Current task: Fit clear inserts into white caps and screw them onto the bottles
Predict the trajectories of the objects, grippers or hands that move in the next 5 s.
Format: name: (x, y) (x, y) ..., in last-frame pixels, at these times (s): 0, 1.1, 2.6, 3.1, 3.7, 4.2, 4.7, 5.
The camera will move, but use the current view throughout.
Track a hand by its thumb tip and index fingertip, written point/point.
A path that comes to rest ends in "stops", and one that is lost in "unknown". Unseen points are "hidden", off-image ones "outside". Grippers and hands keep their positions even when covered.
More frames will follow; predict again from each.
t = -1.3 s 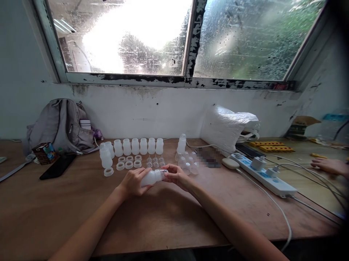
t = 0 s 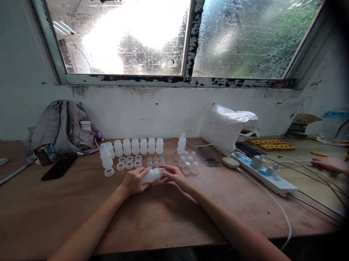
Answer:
frosted baby bottle with clear cover: (153, 175) (173, 135) (172, 143) stops
white screw ring cap: (138, 164) hidden hidden (140, 169) (141, 167) (145, 167) (148, 172) (148, 173)
left hand: (150, 182)/(152, 168) (144, 170)/(141, 159) (144, 172)/(137, 163) (143, 172)/(140, 168) (144, 168)/(142, 163) (147, 169)/(146, 161) (151, 177)/(150, 169) (151, 178)/(149, 169)
right hand: (163, 172)/(158, 167) (176, 125)/(176, 124) (174, 134)/(173, 130) (148, 173)/(151, 167) (150, 170)/(151, 168) (153, 173)/(149, 169) (157, 170)/(152, 166) (157, 170)/(152, 167)

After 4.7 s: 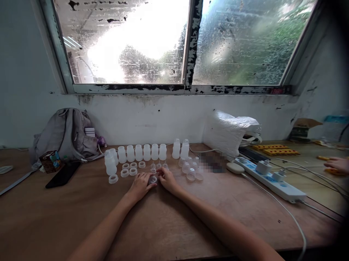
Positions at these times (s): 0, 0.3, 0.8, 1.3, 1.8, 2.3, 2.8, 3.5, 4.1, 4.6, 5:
left hand: (156, 185)/(154, 176) (156, 186)/(154, 176) (151, 175)/(152, 177) (153, 176)/(153, 171) (150, 177)/(152, 173) (152, 177)/(152, 173) (151, 174)/(152, 175) (153, 176)/(153, 176) (152, 175)/(152, 179) (152, 176)/(152, 178) (153, 178)/(154, 174)
right hand: (162, 177)/(156, 173) (161, 177)/(156, 173) (159, 178)/(153, 176) (155, 174)/(153, 173) (154, 176)/(154, 175) (155, 177)/(154, 174) (155, 174)/(152, 174) (155, 175)/(155, 176) (155, 174)/(154, 177) (155, 175)/(154, 176) (157, 178)/(156, 174)

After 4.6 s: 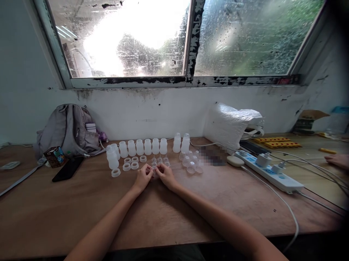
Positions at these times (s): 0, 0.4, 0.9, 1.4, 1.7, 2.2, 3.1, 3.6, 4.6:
frosted bottle body: (164, 146) (164, 146) (164, 146) (164, 146) (164, 146) (164, 146) (164, 146) (163, 146) (152, 174)
white screw ring cap: (154, 171) (155, 170) (155, 169) (153, 169) (152, 169) (153, 171) (148, 169) (148, 167) (151, 165)
clear silicone nipple insert: (154, 170) (155, 168) (155, 168) (154, 168) (154, 167) (154, 168) (150, 166) (149, 164) (151, 160)
left hand: (153, 169)/(153, 171) (154, 171)/(155, 168) (153, 171)/(154, 169) (153, 170)/(155, 168) (156, 173)/(155, 165) (156, 173)/(155, 165) (153, 171)/(150, 164) (151, 167)/(149, 162) (154, 168)/(153, 160)
right hand: (156, 169)/(155, 170) (158, 171)/(157, 167) (157, 171)/(157, 168) (156, 170)/(157, 169) (157, 168)/(158, 166) (156, 170)/(155, 166) (160, 157)/(158, 156) (161, 150)/(166, 146) (153, 182)/(155, 175)

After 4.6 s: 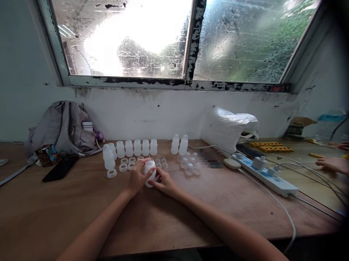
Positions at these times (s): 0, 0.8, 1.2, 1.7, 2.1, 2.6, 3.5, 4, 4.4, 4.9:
frosted bottle body: (150, 175) (151, 175) (151, 175) (155, 175) (156, 174) (156, 172) (156, 172) (157, 174) (157, 175) (157, 178)
white screw ring cap: (149, 165) (151, 165) (151, 164) (156, 166) (160, 166) (162, 166) (164, 166) (166, 170) (164, 171) (164, 167)
clear silicone nipple insert: (150, 160) (151, 161) (152, 160) (158, 161) (163, 162) (166, 162) (167, 164) (169, 168) (168, 169) (167, 162)
left hand: (152, 168)/(151, 160) (153, 170)/(150, 156) (153, 175)/(149, 158) (161, 180)/(158, 167) (161, 180)/(156, 165) (160, 179)/(156, 165) (159, 175)/(159, 168) (161, 180)/(161, 170) (160, 180)/(160, 170) (158, 169)/(164, 173)
right hand: (151, 183)/(153, 176) (152, 182)/(152, 176) (157, 179)/(155, 163) (160, 163)/(160, 159) (166, 162)/(164, 161) (169, 161)/(167, 159) (171, 161)/(169, 161) (169, 161)/(177, 169) (169, 164)/(174, 169) (168, 165)/(161, 159)

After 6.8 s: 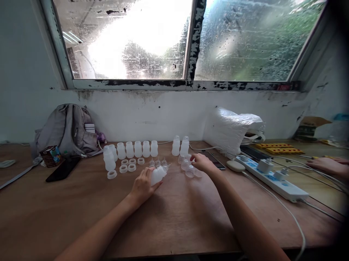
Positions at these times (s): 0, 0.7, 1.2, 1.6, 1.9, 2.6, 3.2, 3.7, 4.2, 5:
frosted bottle body: (156, 177) (153, 176) (153, 176) (155, 179) (156, 181) (159, 186) (156, 182) (155, 175) (165, 148) (167, 148)
white screw ring cap: (162, 170) (159, 170) (160, 170) (163, 174) (164, 176) (167, 180) (164, 178) (162, 171) (167, 140) (168, 141)
clear dome cover: (193, 159) (172, 161) (165, 167) (167, 172) (168, 173) (170, 177) (168, 177) (165, 170) (169, 136) (168, 137)
left hand: (161, 182)/(156, 170) (157, 180)/(153, 168) (158, 181)/(154, 168) (160, 184)/(158, 171) (161, 187)/(158, 172) (163, 192)/(161, 177) (159, 188)/(159, 174) (158, 181)/(155, 168) (152, 175)/(148, 162) (145, 172)/(141, 164)
right hand: (193, 163)/(191, 161) (176, 158)/(177, 160) (168, 163)/(170, 167) (167, 163)/(170, 173) (170, 164)/(173, 174) (170, 169)/(172, 179) (167, 169)/(167, 175) (167, 168)/(165, 170) (167, 137)/(170, 132) (167, 139)/(168, 136)

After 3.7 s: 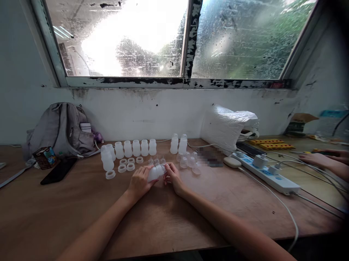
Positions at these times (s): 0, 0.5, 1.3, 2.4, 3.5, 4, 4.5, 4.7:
frosted bottle body: (154, 174) (164, 146) (165, 146) stops
white screw ring cap: (161, 170) (166, 138) stops
clear dome cover: (165, 168) (167, 135) stops
white screw ring cap: (130, 167) (130, 167) (129, 167) (152, 174) (156, 177) (156, 176) (155, 173) (156, 172)
clear silicone nipple insert: (163, 164) (163, 164) (163, 164) (163, 164) (161, 169) (160, 170) (157, 174) (157, 172)
left hand: (158, 180)/(155, 167) (151, 173)/(147, 161) (144, 171)/(139, 163) (155, 179)/(153, 168) (159, 183)/(159, 173) (156, 177)/(158, 175) (151, 167)/(154, 165) (155, 174)/(156, 171)
right hand: (166, 166)/(164, 168) (166, 135)/(168, 130) (166, 137)/(166, 134) (163, 164)/(164, 163) (162, 172)/(160, 172) (162, 173)/(159, 172) (158, 175)/(159, 176) (159, 172)/(161, 176)

